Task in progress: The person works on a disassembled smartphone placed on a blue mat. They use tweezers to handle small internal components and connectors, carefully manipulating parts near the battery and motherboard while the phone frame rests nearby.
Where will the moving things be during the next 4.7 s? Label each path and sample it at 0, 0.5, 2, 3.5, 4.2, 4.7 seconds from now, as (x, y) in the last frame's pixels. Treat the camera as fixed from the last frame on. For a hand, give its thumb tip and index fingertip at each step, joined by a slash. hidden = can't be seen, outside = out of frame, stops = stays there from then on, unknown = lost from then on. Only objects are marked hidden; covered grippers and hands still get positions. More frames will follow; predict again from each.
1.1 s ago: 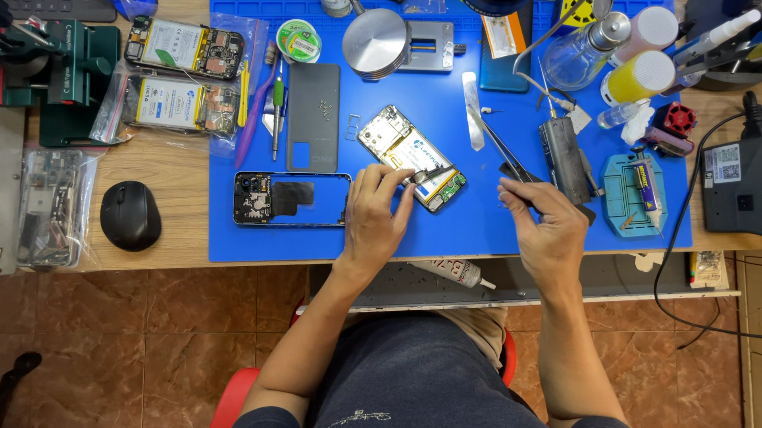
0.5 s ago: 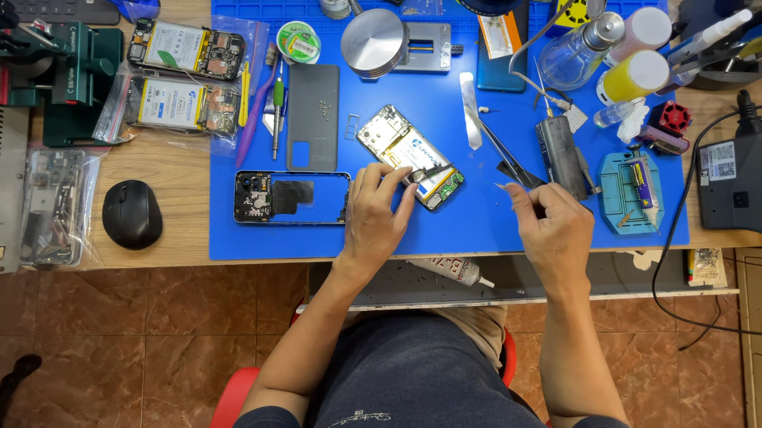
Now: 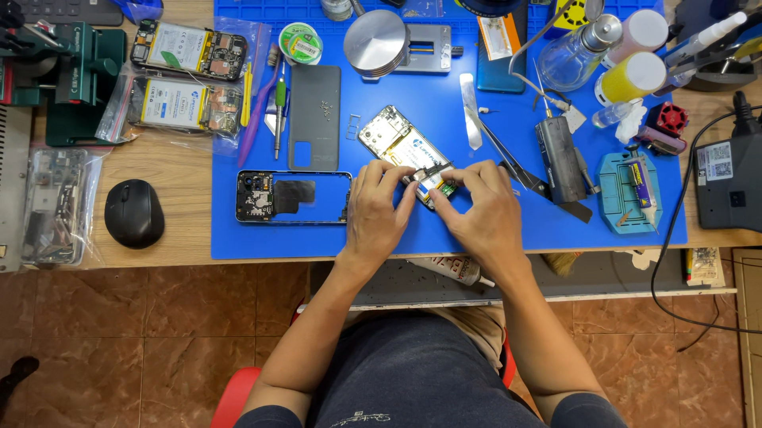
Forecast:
left hand: (415, 183)/(413, 174) (415, 183)/(411, 175) (401, 187)/(411, 167) (427, 195)/(421, 196) (410, 189)/(414, 182) (404, 188)/(410, 182)
right hand: (432, 191)/(445, 178) (431, 184)/(436, 184) (450, 209)/(456, 176) (450, 180)/(444, 170) (445, 179)/(445, 172) (461, 169)/(455, 164)

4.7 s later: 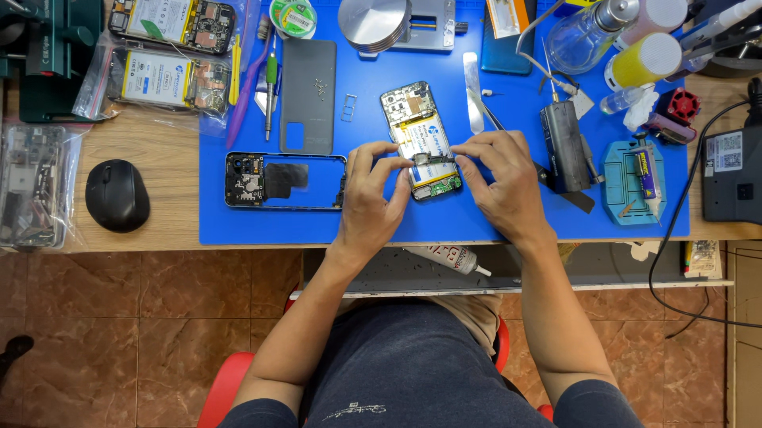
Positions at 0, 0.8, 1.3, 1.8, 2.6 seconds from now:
left hand: (400, 173)/(408, 167) (428, 186)/(426, 182) (411, 182)/(431, 168) (409, 178)/(422, 147) (399, 171)/(410, 148)
right hand: (461, 154)/(455, 149) (441, 179)/(440, 169) (445, 175)/(443, 173) (442, 174)/(441, 171) (451, 174)/(449, 164)

